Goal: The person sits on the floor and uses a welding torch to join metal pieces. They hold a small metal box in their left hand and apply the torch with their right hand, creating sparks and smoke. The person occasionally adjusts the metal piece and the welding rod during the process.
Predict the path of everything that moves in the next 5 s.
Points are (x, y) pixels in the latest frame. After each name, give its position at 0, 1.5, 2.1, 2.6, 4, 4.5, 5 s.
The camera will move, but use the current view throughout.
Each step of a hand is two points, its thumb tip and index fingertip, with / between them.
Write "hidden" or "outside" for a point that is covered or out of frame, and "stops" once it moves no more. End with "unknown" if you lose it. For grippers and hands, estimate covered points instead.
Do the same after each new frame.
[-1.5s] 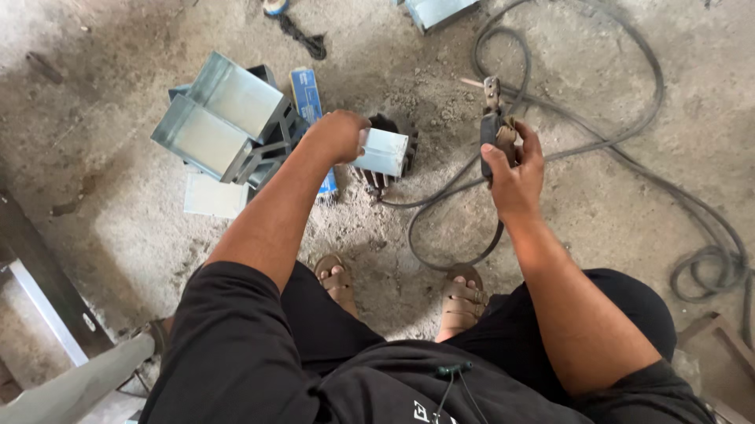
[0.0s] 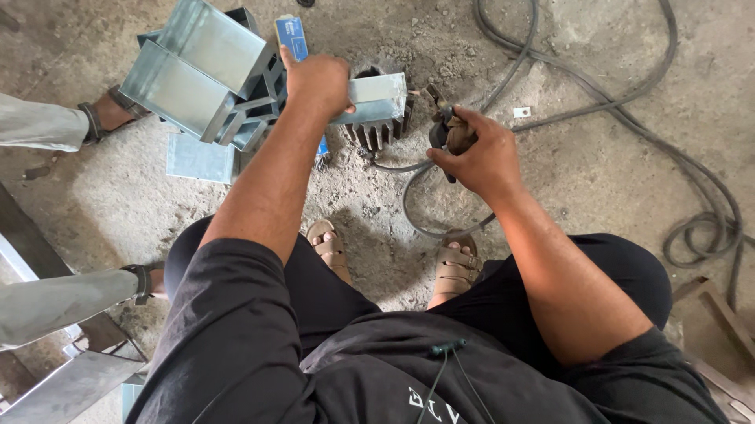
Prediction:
welding electrode holder with cable: (449, 130) (448, 131) (460, 117) (464, 117) (450, 124) stops
galvanized sheet metal box: (370, 99) (362, 102) (369, 99) (370, 82) (379, 100) stops
left hand: (349, 111)/(337, 86) (345, 113)/(338, 46) (348, 114)/(340, 49) (355, 89)/(346, 27) (356, 107)/(363, 84) (357, 106)/(360, 87) (351, 106)/(360, 94)
right hand: (431, 154)/(457, 108) (430, 155)/(450, 111) (440, 136)/(471, 95) (442, 137)/(476, 96) (426, 146)/(460, 104) stops

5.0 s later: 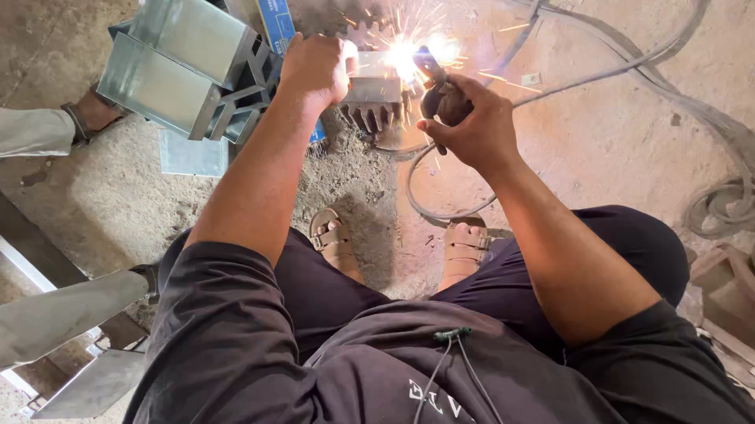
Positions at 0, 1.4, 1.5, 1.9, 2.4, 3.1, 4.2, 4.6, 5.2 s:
welding electrode holder with cable: (442, 99) (455, 86) (456, 86) (458, 85) (453, 89) (441, 105) (448, 98) (449, 95) (462, 87)
galvanized sheet metal box: (369, 78) (344, 78) (344, 77) (361, 72) (362, 73) (361, 66) (360, 63) (359, 57) (360, 67)
left hand: (336, 88)/(344, 75) (324, 91)/(306, 120) (329, 93)/(326, 113) (348, 73)/(341, 65) (351, 81)/(352, 51) (332, 71)/(337, 42) (338, 69)/(341, 1) (338, 51)/outside (333, 65)/(340, 53)
right hand: (420, 125)/(444, 78) (431, 110)/(469, 63) (430, 108)/(470, 63) (432, 107)/(469, 62) (429, 110)/(462, 65) (421, 129)/(450, 82) (423, 116)/(454, 70) (424, 116)/(458, 73) (439, 109)/(474, 69)

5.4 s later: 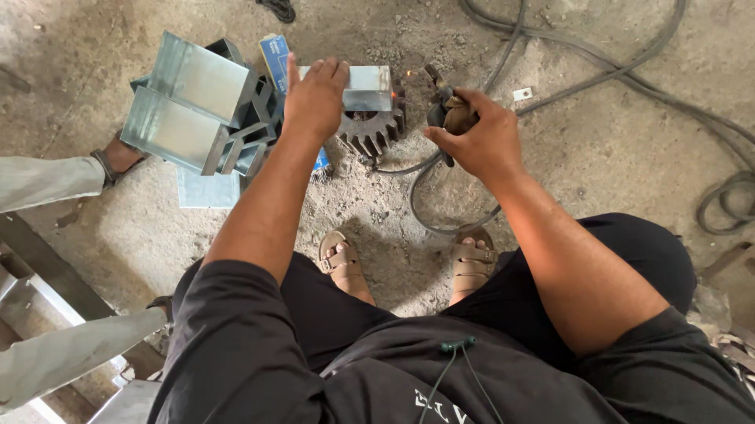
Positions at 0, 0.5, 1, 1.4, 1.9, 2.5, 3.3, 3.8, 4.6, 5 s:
welding electrode holder with cable: (449, 113) (436, 117) (431, 116) (430, 113) (444, 103) (449, 97) (479, 84) (454, 99) stops
galvanized sheet metal box: (357, 88) (368, 101) (365, 103) (365, 100) (366, 101) (370, 107) outside outside hidden hidden
galvanized sheet metal box: (175, 131) (175, 131) (175, 131) (175, 131) (175, 131) (175, 131) (175, 131) (160, 143) (280, 114) (332, 121)
left hand: (339, 99)/(345, 63) (342, 109)/(349, 91) (336, 107)/(346, 92) (339, 107)/(345, 94) (347, 107)/(344, 40) (345, 121)/(351, 101) (121, 90)/(55, 123) (246, 168)/(226, 164) (323, 110)/(329, 87) (368, 135)/(384, 110)
right hand: (426, 133)/(456, 92) (416, 140)/(444, 94) (411, 140)/(440, 93) (411, 137)/(436, 93) (419, 121)/(448, 80) (424, 115)/(459, 73) (465, 79)/(475, 79) (438, 93)/(453, 89) (435, 101)/(457, 90) (437, 108)/(457, 102)

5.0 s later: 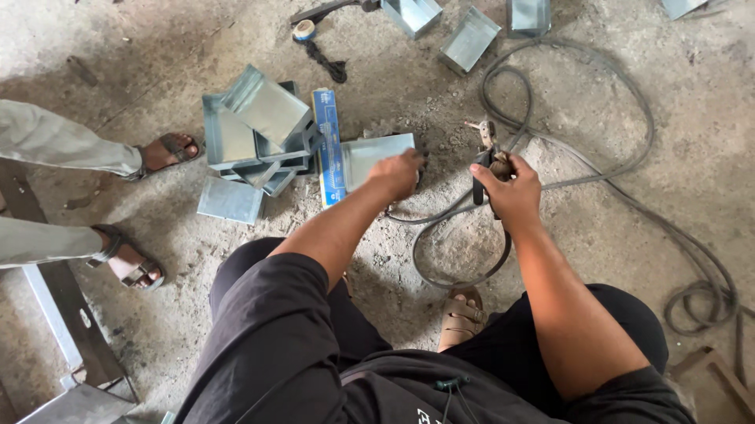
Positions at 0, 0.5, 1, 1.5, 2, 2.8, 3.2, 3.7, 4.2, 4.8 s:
welding electrode holder with cable: (491, 165) (483, 170) (471, 169) (463, 173) (457, 169) (458, 171) (466, 157) (476, 166) (476, 165) (461, 173)
galvanized sheet metal box: (377, 160) (388, 173) (399, 150) (398, 150) (397, 144) (395, 144) (396, 144) (389, 143) (408, 132) (402, 154)
left hand: (403, 179)/(421, 163) (363, 159)/(364, 154) (389, 156)/(394, 135) (380, 158)/(388, 136) (383, 153)/(375, 128) (383, 153)/(369, 125) (381, 151)/(370, 115) (381, 172)/(390, 166) (391, 132)/(402, 120) (384, 152)/(396, 137)
right hand: (474, 166)/(489, 166) (461, 176)/(476, 169) (454, 174)/(478, 161) (445, 183)/(469, 159) (440, 184)/(464, 154) (439, 186)/(461, 157) (446, 167)/(463, 145) (455, 173)/(489, 145) (457, 178)/(479, 150) (445, 187)/(471, 155)

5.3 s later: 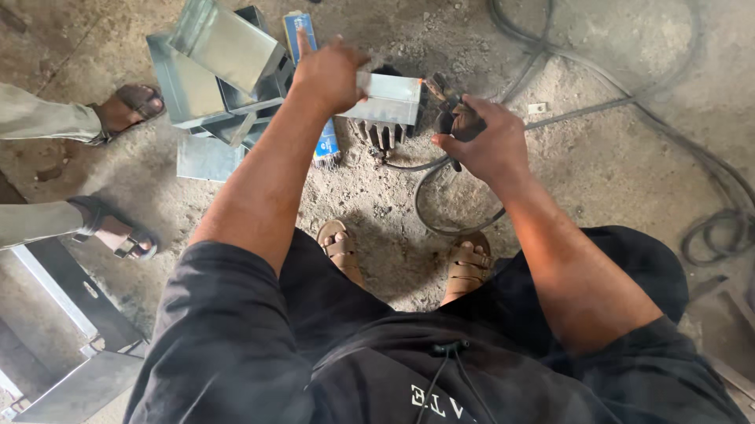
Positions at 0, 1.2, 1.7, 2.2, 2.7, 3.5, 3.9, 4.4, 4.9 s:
welding electrode holder with cable: (457, 120) (460, 116) (460, 120) (458, 119) (458, 120) (482, 101) (485, 104) (484, 107) (472, 115)
galvanized sheet metal box: (385, 99) (386, 104) (386, 101) (389, 99) (390, 102) (389, 98) (378, 95) (369, 102) (392, 94)
left hand: (363, 99)/(367, 58) (370, 118)/(359, 86) (356, 99)/(366, 71) (365, 103)/(371, 80) (367, 100)/(363, 70) (359, 97)/(374, 53) (345, 112)/(356, 110) (347, 102)/(334, 112) (379, 101)/(387, 71)
right hand: (437, 143)/(462, 100) (439, 131)/(471, 94) (436, 139)/(468, 98) (436, 138)/(467, 96) (435, 138)/(457, 97) (453, 117)/(494, 80) (457, 115)/(496, 78) (457, 121)/(498, 84) (447, 132)/(480, 93)

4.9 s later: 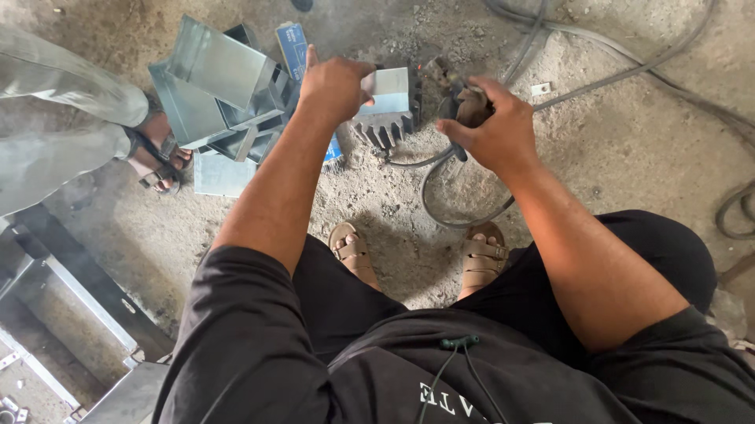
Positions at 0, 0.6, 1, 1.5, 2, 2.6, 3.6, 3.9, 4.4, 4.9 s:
welding electrode holder with cable: (462, 105) (448, 114) (448, 113) (448, 116) (467, 103) (473, 104) (466, 105) (458, 110) stops
galvanized sheet metal box: (382, 92) (377, 88) (376, 88) (378, 84) (376, 59) (353, 76) (387, 96) (389, 95) stops
left hand: (370, 101)/(375, 69) (348, 96)/(357, 70) (348, 97)/(354, 71) (356, 93)/(348, 61) (375, 104)/(362, 35) (332, 101)/(342, 98) (360, 98)/(367, 82) (363, 102)/(375, 76) (365, 103)/(376, 84) (359, 105)/(357, 86)
right hand: (438, 125)/(469, 82) (427, 138)/(459, 92) (428, 136)/(459, 93) (437, 137)/(449, 101) (440, 119)/(473, 77) (445, 122)/(479, 81) (440, 124)/(476, 81) (435, 131)/(469, 88) stops

